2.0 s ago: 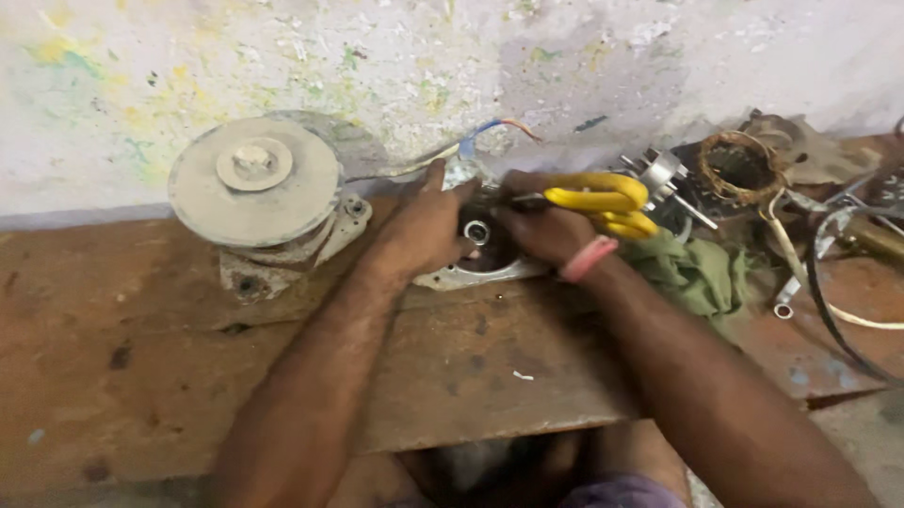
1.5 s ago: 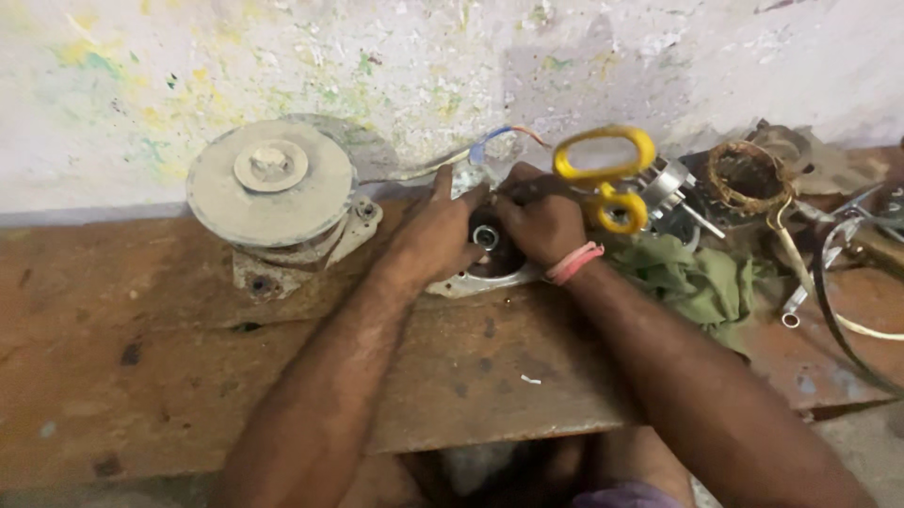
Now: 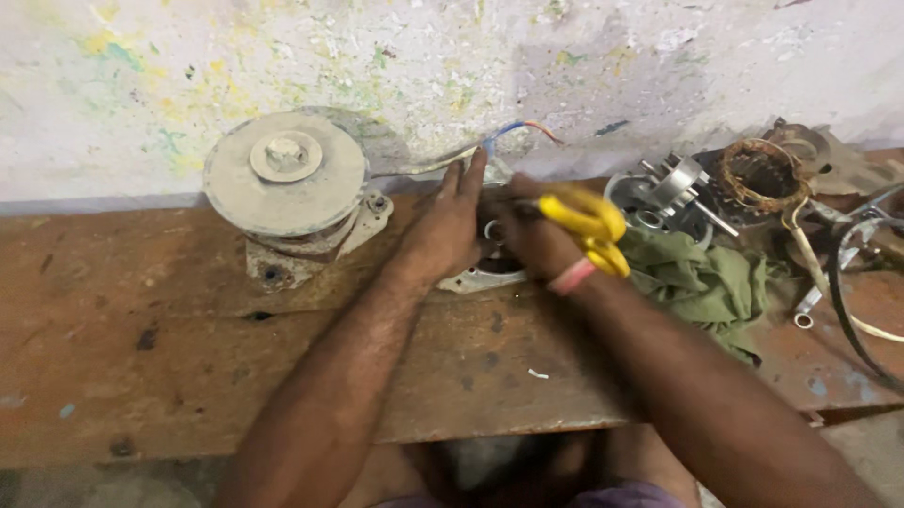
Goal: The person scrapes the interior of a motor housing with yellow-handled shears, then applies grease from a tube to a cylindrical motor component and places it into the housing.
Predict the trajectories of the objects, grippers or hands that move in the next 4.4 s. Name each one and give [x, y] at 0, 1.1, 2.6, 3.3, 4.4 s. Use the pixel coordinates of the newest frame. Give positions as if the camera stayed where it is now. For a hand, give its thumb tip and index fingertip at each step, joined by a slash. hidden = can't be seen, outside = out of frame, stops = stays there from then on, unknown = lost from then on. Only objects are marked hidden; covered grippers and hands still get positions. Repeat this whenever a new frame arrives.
yellow-handled shears: [558, 220] [619, 202] [536, 217] [543, 208] [561, 202]
left hand: [492, 248]/[473, 147] [472, 239]/[441, 175] [513, 268]/[474, 173] stops
right hand: [498, 209]/[496, 204] [537, 208]/[545, 209] [493, 210]/[496, 204] [490, 213]/[494, 205] [500, 226]/[508, 226]

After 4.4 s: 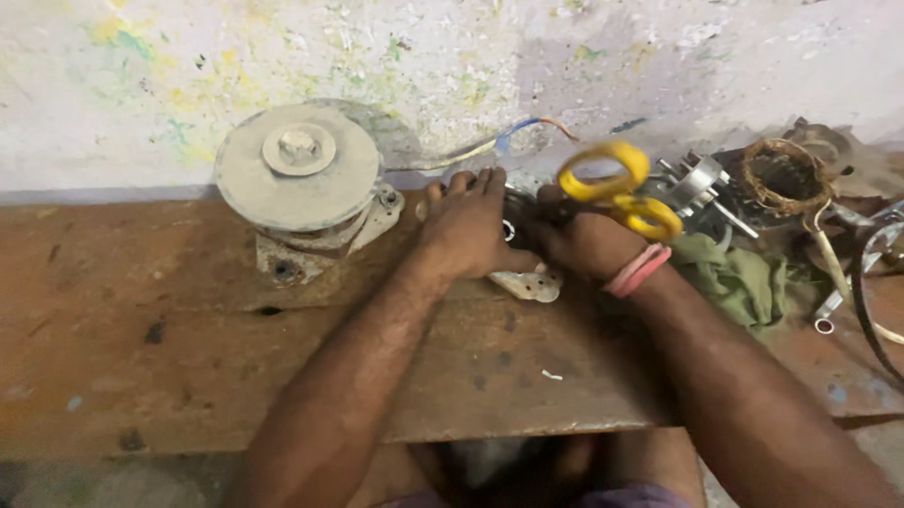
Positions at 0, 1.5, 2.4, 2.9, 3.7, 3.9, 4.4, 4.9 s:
yellow-handled shears: [582, 199] [582, 208] [375, 116] [470, 192] [467, 268] [469, 262] [441, 228] [562, 99]
rusty triangular motor housing: [508, 237] [512, 238] [511, 231] [505, 235] [502, 234] [503, 233] [505, 233] [525, 231]
left hand: [533, 269]/[492, 169] [537, 270]/[495, 168] [471, 145]/[469, 132] [490, 214]/[486, 201] [486, 257]/[496, 231] [484, 247]/[493, 221] [506, 200]/[502, 182] [554, 258]/[535, 188]
right hand: [518, 223]/[526, 222] [517, 204]/[525, 198] [554, 191]/[571, 169] [539, 216]/[549, 191] [541, 221]/[545, 206] [541, 219]/[546, 203] [533, 209]/[559, 197] [577, 173]/[581, 175]

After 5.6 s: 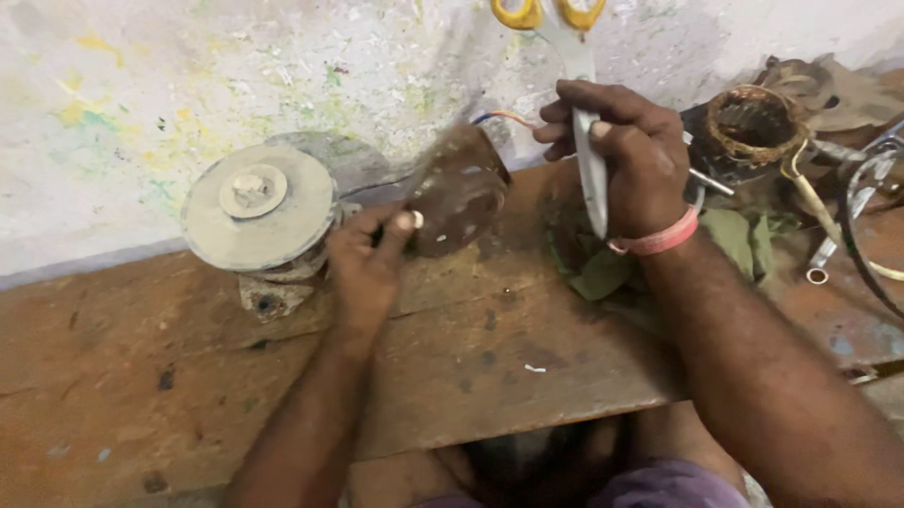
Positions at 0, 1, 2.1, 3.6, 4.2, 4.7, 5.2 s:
yellow-handled shears: [576, 71] [578, 102] [527, 144] [621, 209] [613, 255] [619, 246] [638, 243]
rusty triangular motor housing: [455, 192] [442, 217] [450, 238] [455, 238] stops
left hand: [409, 220]/[412, 213] [376, 207]/[395, 211] [420, 211]/[390, 176] [474, 276]/[434, 197] [463, 281]/[456, 187] [471, 290]/[451, 191] [474, 278]/[445, 183]
right hand: [603, 139]/[561, 86] [554, 140]/[560, 107] [532, 169]/[534, 155] [505, 184]/[498, 189] [507, 227]/[517, 225] [498, 222]/[516, 219] [513, 213]/[540, 214]

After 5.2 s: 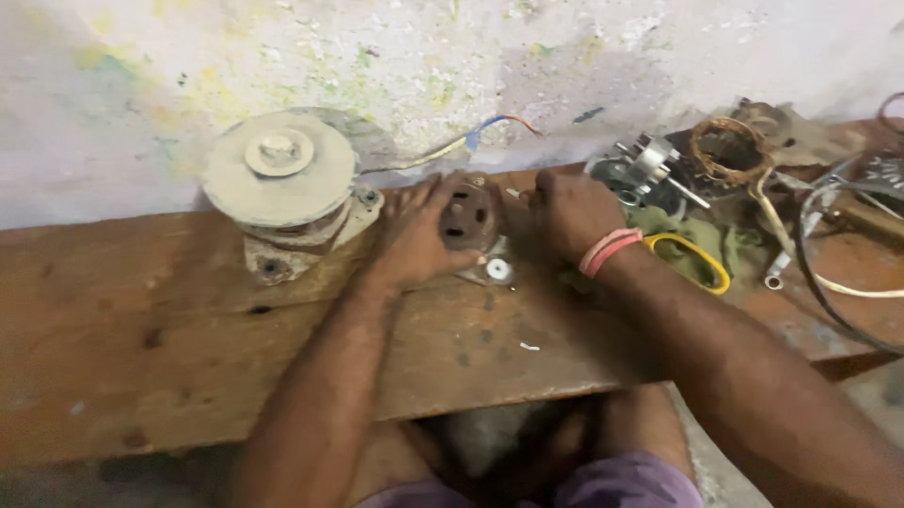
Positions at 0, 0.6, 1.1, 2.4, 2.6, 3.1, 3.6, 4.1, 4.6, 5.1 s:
rusty triangular motor housing: [466, 226] [433, 203] stops
Power Drive grease pouch: hidden [772, 367] [772, 367] [658, 417] [583, 276] [489, 238] [487, 253] [488, 265] [497, 275] [496, 276]
left hand: [478, 264]/[458, 172] [480, 207]/[461, 158] [448, 207]/[459, 176] [497, 259]/[506, 222] [511, 294]/[534, 236] [483, 230]/[495, 227] [477, 223]/[481, 214] [481, 226]/[486, 216] [483, 226]/[491, 221] [484, 227]/[495, 220]
right hand: [520, 206]/[543, 210] [645, 251]/[666, 238] [676, 433]/[675, 451] [737, 436]/[707, 429] [740, 306]/[669, 297] [516, 236]/[509, 201] [493, 229]/[486, 216] [492, 232]/[486, 214] [497, 233]/[498, 223] [507, 228]/[510, 193]

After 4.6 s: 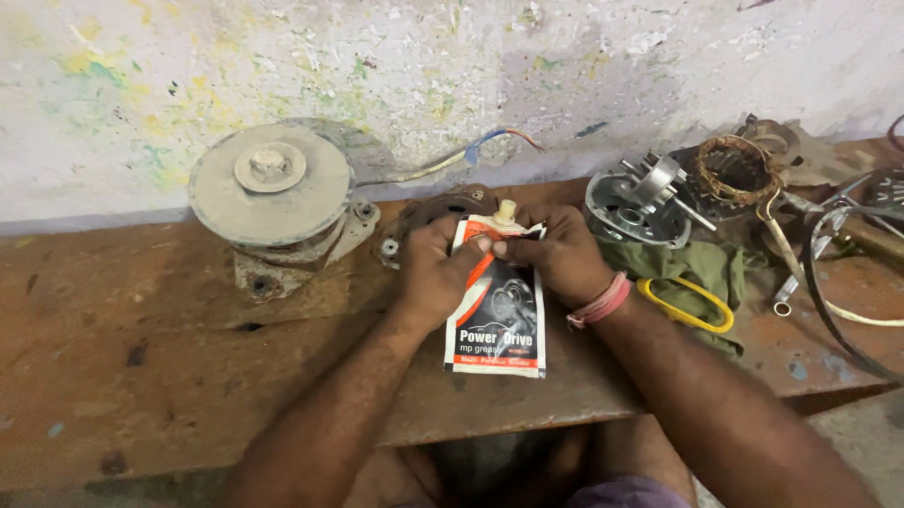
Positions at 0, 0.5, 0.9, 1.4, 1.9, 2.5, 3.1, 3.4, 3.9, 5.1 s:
Power Drive grease pouch: [497, 296] [496, 299] [496, 296] [508, 304] [495, 309] [482, 308] [396, 347] [258, 411] [204, 380] [204, 380]
cylindrical metal rotor with shaft: [654, 183] [654, 183] [654, 183] [654, 183] [654, 183] [654, 183] [654, 183] [660, 175] [683, 149] [465, 212]
left hand: [484, 241]/[492, 235] [485, 241]/[496, 234] [484, 240]/[491, 234] [475, 228]/[496, 236] [473, 227]/[489, 233] [475, 231]/[490, 245] [393, 265]/[395, 261] [262, 330]/[266, 327] [222, 290]/[202, 267] [497, 239]/[477, 185]
right hand: [499, 248]/[499, 237] [509, 243]/[513, 207] [507, 245]/[519, 206] [498, 240]/[514, 211] [492, 247]/[505, 215] [490, 256]/[491, 223] [620, 164]/[708, 65] [635, 206]/[684, 91] [646, 179]/[715, 56] [516, 234]/[507, 170]

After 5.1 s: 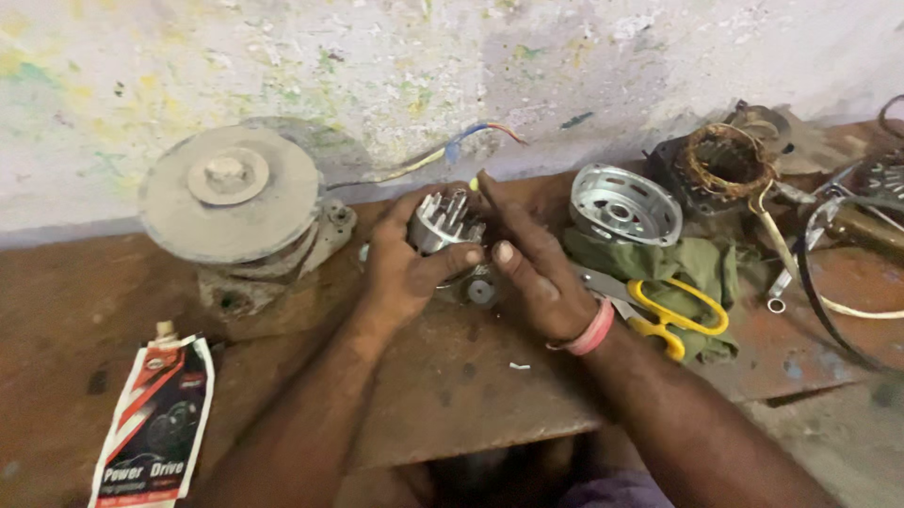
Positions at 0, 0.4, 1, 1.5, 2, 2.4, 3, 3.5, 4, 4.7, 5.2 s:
cylindrical metal rotor with shaft: [441, 226] [443, 224] [441, 225] [448, 227] [448, 227] [446, 228] [453, 238] [425, 220] [430, 230] [442, 242] [449, 249]
left hand: [477, 253]/[455, 194] [476, 254]/[455, 193] [481, 255]/[457, 194] [488, 263]/[462, 192] [487, 260]/[458, 191] [491, 260]/[465, 194] [504, 274]/[464, 192] [468, 237]/[441, 189] [481, 248]/[458, 200] [494, 263]/[474, 209] [503, 279]/[481, 208]
right hand: [495, 252]/[485, 179] [492, 262]/[483, 184] [524, 246]/[493, 180] [536, 222]/[504, 175] [548, 222]/[501, 187] [540, 233]/[494, 189] [533, 246]/[482, 212] [521, 318]/[499, 285] [515, 352]/[494, 310] [529, 282]/[525, 274] [513, 210]/[509, 203]

